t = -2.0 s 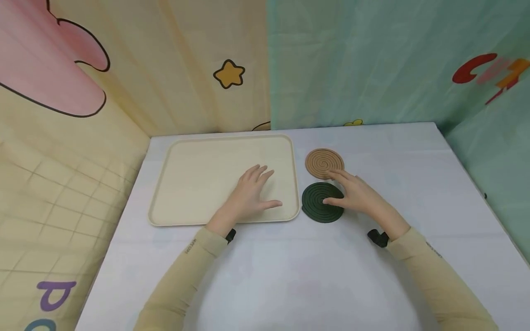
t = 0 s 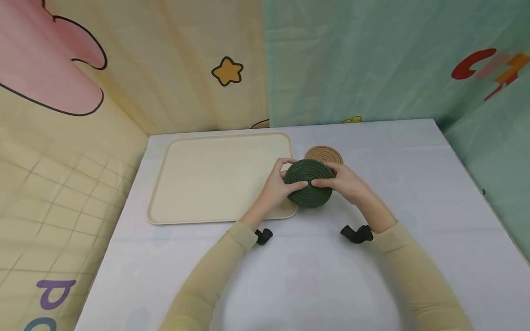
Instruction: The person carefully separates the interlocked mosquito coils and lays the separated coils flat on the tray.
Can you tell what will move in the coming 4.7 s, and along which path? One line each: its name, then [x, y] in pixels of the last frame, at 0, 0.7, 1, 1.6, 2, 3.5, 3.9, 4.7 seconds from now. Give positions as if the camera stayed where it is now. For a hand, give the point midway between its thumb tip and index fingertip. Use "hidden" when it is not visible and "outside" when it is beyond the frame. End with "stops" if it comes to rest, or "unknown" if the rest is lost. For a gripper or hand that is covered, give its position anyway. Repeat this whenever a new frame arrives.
green mosquito coil: [309, 183] [284, 172] [281, 175] [276, 178] [277, 181] [278, 193] [278, 193] [269, 194]
green mosquito coil: [309, 183] [284, 172] [282, 175] [278, 178] [280, 180] [280, 191] [280, 191] [276, 190]
left hand: [300, 172] [281, 169] [279, 170] [276, 172] [277, 173] [279, 188] [278, 185] [260, 173]
right hand: [312, 176] [295, 168] [301, 167] [295, 175] [293, 171] [286, 182] [283, 178] [283, 187]

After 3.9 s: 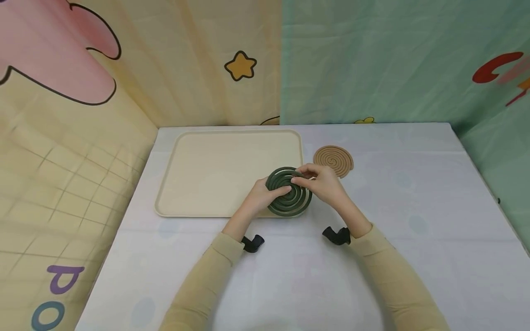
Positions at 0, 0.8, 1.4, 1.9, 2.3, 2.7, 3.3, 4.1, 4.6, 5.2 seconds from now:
green mosquito coil: [287, 192] [279, 192] [279, 193] [278, 187] [278, 188] [276, 184] [270, 182] [240, 189] [231, 188] [232, 189]
green mosquito coil: [290, 190] [286, 189] [286, 191] [286, 185] [284, 186] [283, 180] [279, 179] [285, 184] [279, 188] [280, 189]
left hand: [288, 184] [270, 171] [275, 174] [267, 172] [268, 172] [264, 170] [257, 170] [232, 177] [221, 175] [220, 175]

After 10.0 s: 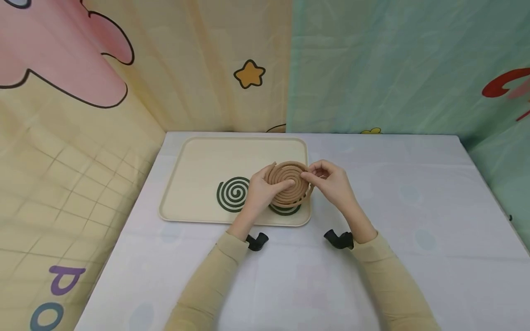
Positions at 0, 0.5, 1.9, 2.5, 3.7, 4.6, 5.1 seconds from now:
brown mosquito coil: [288, 185] [280, 177] [281, 190] [284, 195] [280, 185] [278, 205] [277, 195]
brown mosquito coil: [290, 184] [282, 176] [283, 188] [287, 194] [283, 182] [282, 203] [282, 192]
left hand: [283, 171] [278, 167] [282, 180] [287, 186] [279, 179] [283, 189] [272, 177]
right hand: [303, 174] [299, 178] [299, 187] [297, 188] [295, 183] [290, 203] [295, 189]

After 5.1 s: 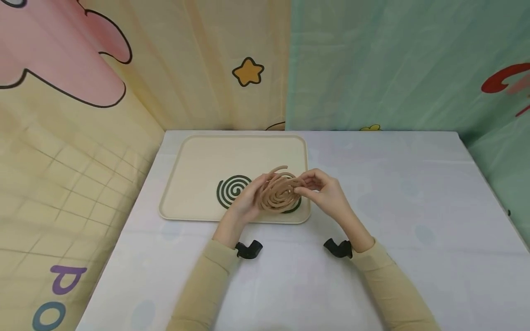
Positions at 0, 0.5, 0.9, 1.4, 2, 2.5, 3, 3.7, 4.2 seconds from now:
brown mosquito coil: [277, 193] [278, 204] [279, 203] [278, 193] [276, 192] [275, 192] [266, 182] [250, 170] [242, 169]
brown mosquito coil: [282, 190] [284, 202] [284, 200] [282, 189] [280, 188] [282, 192] [282, 190] [292, 184] [297, 167]
left hand: [271, 175] [282, 187] [280, 183] [269, 175] [268, 177] [266, 176] [254, 165] [236, 161] [228, 162]
right hand: [295, 187] [290, 198] [290, 189] [294, 190] [292, 188] [292, 188] [293, 185] [303, 179] [309, 169]

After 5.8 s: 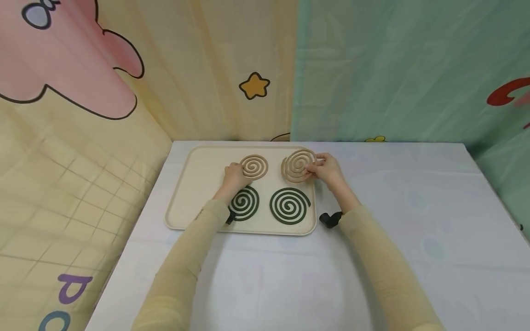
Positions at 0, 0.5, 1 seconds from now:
right hand: [309, 161] [302, 166] [294, 177]

